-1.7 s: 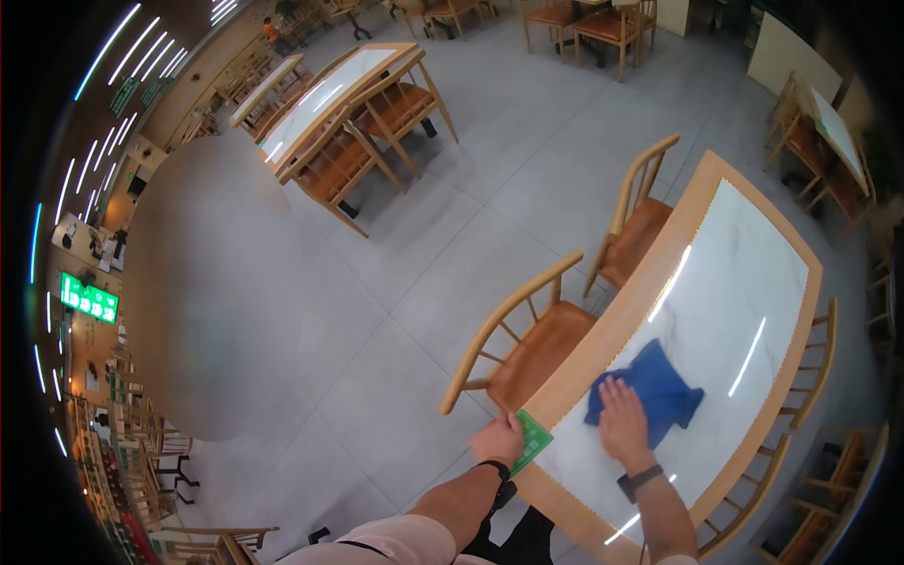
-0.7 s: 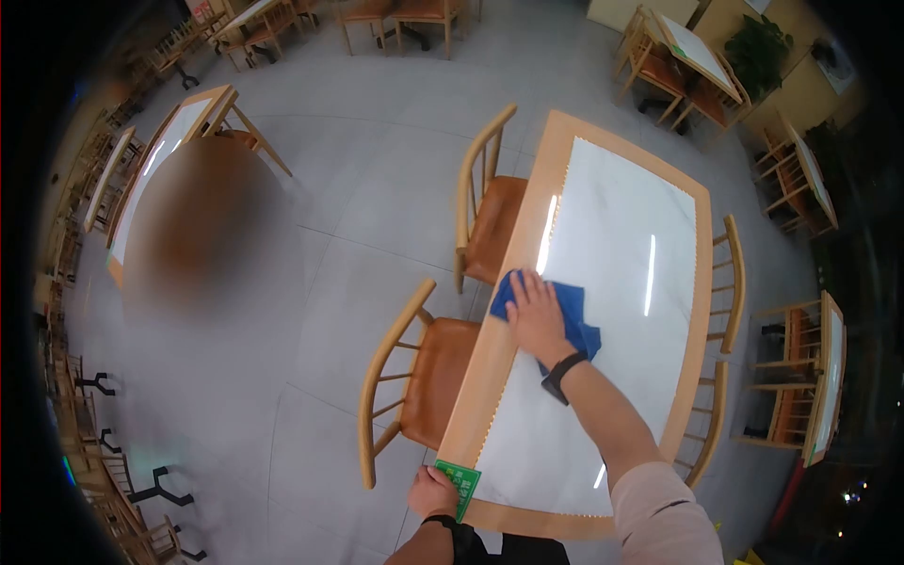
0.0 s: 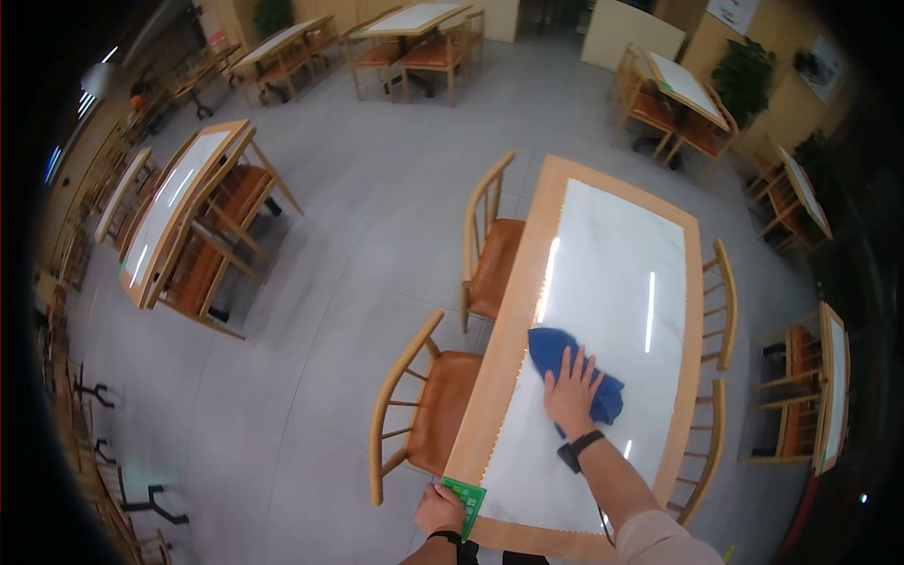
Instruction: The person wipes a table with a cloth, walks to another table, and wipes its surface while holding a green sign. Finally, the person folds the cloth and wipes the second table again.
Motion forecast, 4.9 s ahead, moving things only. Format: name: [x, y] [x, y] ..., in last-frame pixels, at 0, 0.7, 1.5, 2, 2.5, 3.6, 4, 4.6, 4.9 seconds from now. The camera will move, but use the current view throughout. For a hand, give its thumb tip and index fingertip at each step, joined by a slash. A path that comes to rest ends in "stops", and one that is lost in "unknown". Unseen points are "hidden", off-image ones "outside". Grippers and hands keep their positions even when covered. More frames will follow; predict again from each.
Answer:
blue cleaning cloth: [573, 374] [568, 507] [597, 320] [585, 464] [579, 503] [638, 454] [620, 535] [670, 411] [679, 364]
right hand: [548, 375]/[570, 350] [539, 504]/[557, 478] [572, 304]/[589, 284] [561, 473]/[575, 447] [553, 508]/[563, 482] [620, 450]/[644, 429] [601, 543]/[622, 524] [670, 390]/[684, 375] [678, 343]/[691, 331]

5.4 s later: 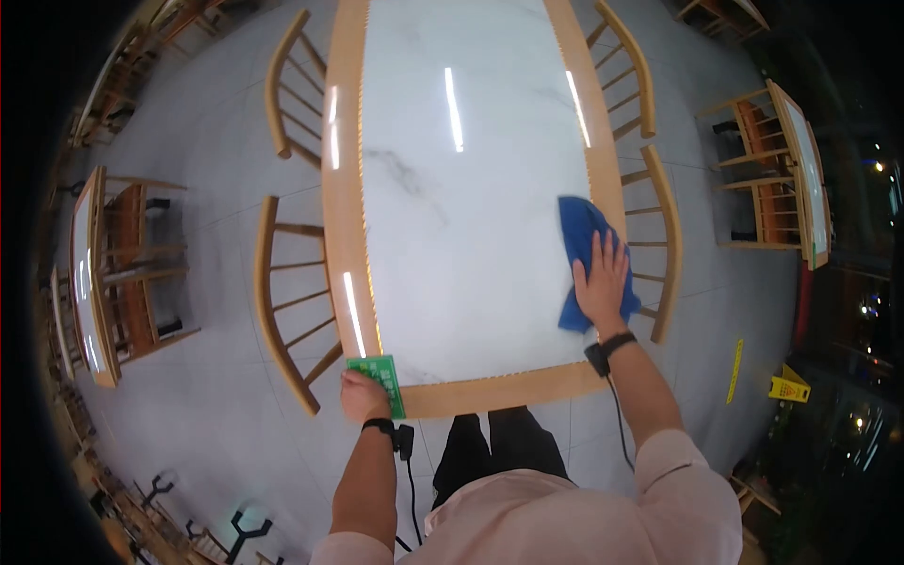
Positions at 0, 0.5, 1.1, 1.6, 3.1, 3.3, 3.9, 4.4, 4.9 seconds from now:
blue cleaning cloth: [593, 264] [502, 371] [378, 203] [372, 141] [390, 221] [391, 161] [416, 280] [481, 374] [474, 201]
right hand: [577, 262]/[597, 233] [484, 388]/[486, 357] [349, 199]/[338, 171] [338, 141]/[339, 113] [363, 207]/[360, 174] [363, 142]/[365, 113] [390, 293]/[395, 249] [471, 387]/[475, 354] [451, 167]/[459, 135]

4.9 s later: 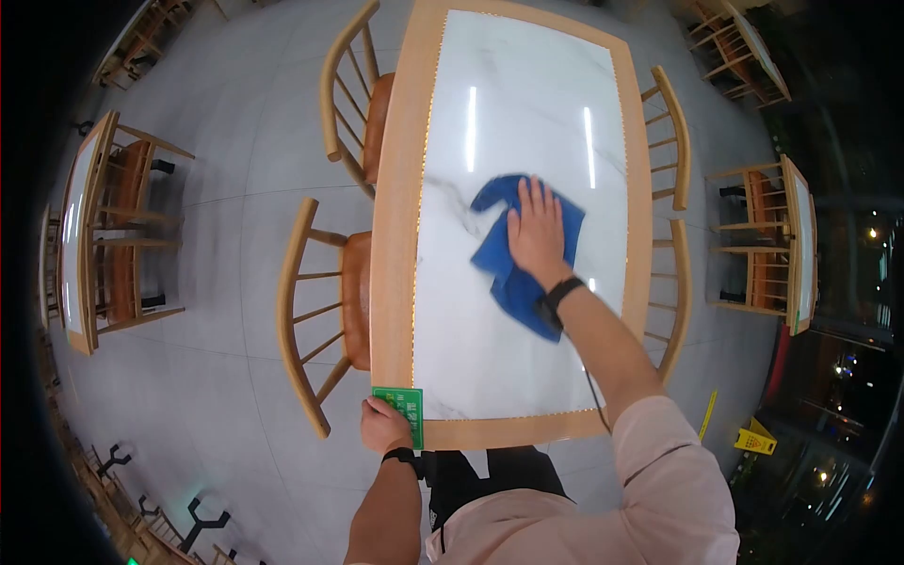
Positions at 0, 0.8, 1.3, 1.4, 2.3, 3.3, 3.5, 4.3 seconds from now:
blue cleaning cloth: [528, 251] [573, 337] [597, 415] [608, 415] [570, 372] [560, 355] stops
right hand: [513, 213]/[525, 183] [556, 364]/[579, 333] [600, 435]/[604, 418] [618, 423]/[609, 410] [603, 382]/[603, 372] [545, 416]/[539, 402] [552, 414]/[559, 398] [593, 389]/[604, 382]

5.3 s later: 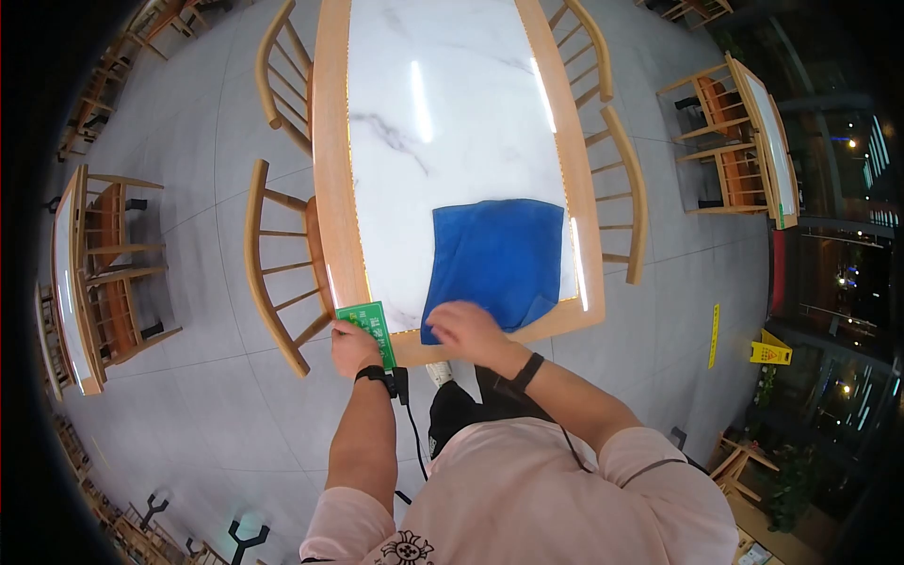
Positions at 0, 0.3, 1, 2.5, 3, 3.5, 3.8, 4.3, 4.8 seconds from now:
blue cleaning cloth: [493, 266] [490, 268] [510, 233] [560, 303] [525, 165] [473, 113] [457, 203] [448, 313] [388, 163]
right hand: [445, 320]/[440, 312] [504, 259]/[519, 227] [495, 221]/[513, 192] [549, 325]/[568, 293] [505, 148]/[515, 122] [448, 111]/[461, 85] [441, 235]/[439, 198] [435, 341]/[426, 306] [362, 147]/[365, 116]

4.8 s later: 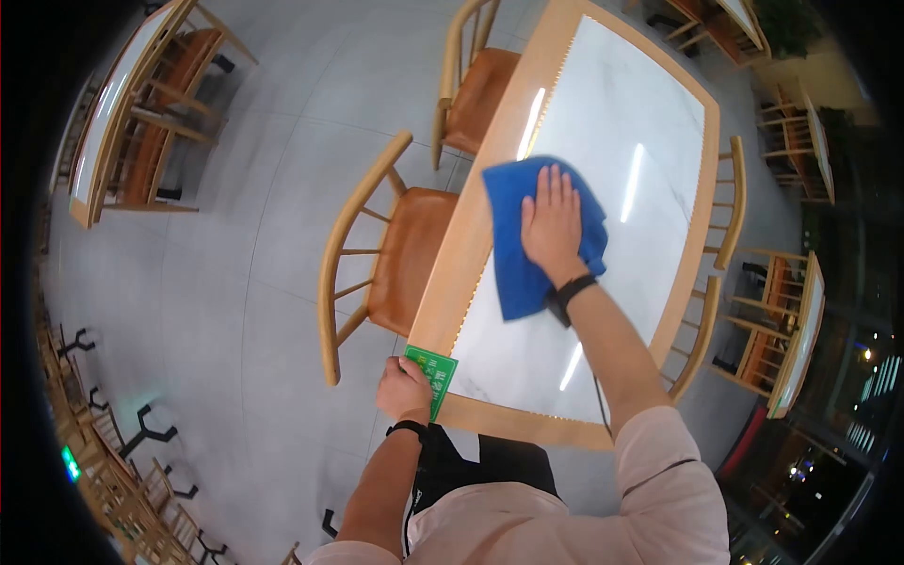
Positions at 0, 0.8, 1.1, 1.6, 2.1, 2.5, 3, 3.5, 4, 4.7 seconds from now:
blue cleaning cloth: [542, 233] [497, 260] [494, 386] [509, 313] [564, 170] [559, 257] [529, 425] [577, 348] [624, 251] [588, 428]
right hand: [527, 200]/[547, 170] [469, 276]/[482, 235] [463, 417]/[468, 383] [487, 291]/[513, 254] [550, 137]/[576, 120] [531, 249]/[568, 223] [509, 430]/[543, 407] [573, 313]/[602, 294] [615, 217]/[641, 201] [572, 436]/[603, 421]

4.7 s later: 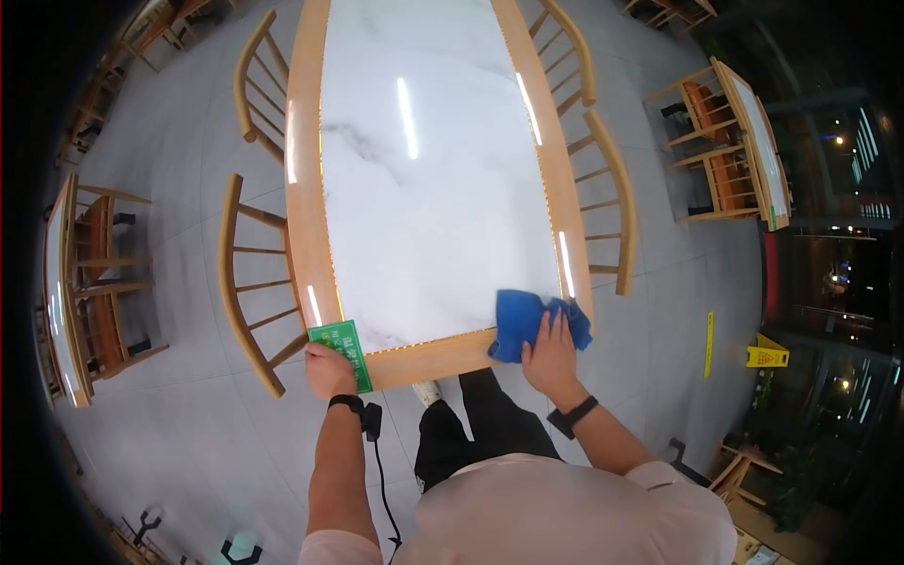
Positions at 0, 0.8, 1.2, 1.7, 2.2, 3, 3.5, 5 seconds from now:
blue cleaning cloth: [538, 325] [521, 154] [525, 156] [557, 309] [506, 342] [359, 148] [345, 212] [311, 109]
right hand: [525, 341]/[549, 309] [512, 118]/[533, 100] [523, 144]/[543, 123] [548, 322]/[570, 288] [480, 357]/[485, 319] [329, 130]/[331, 104] [319, 253]/[303, 217] [288, 112]/[286, 87]

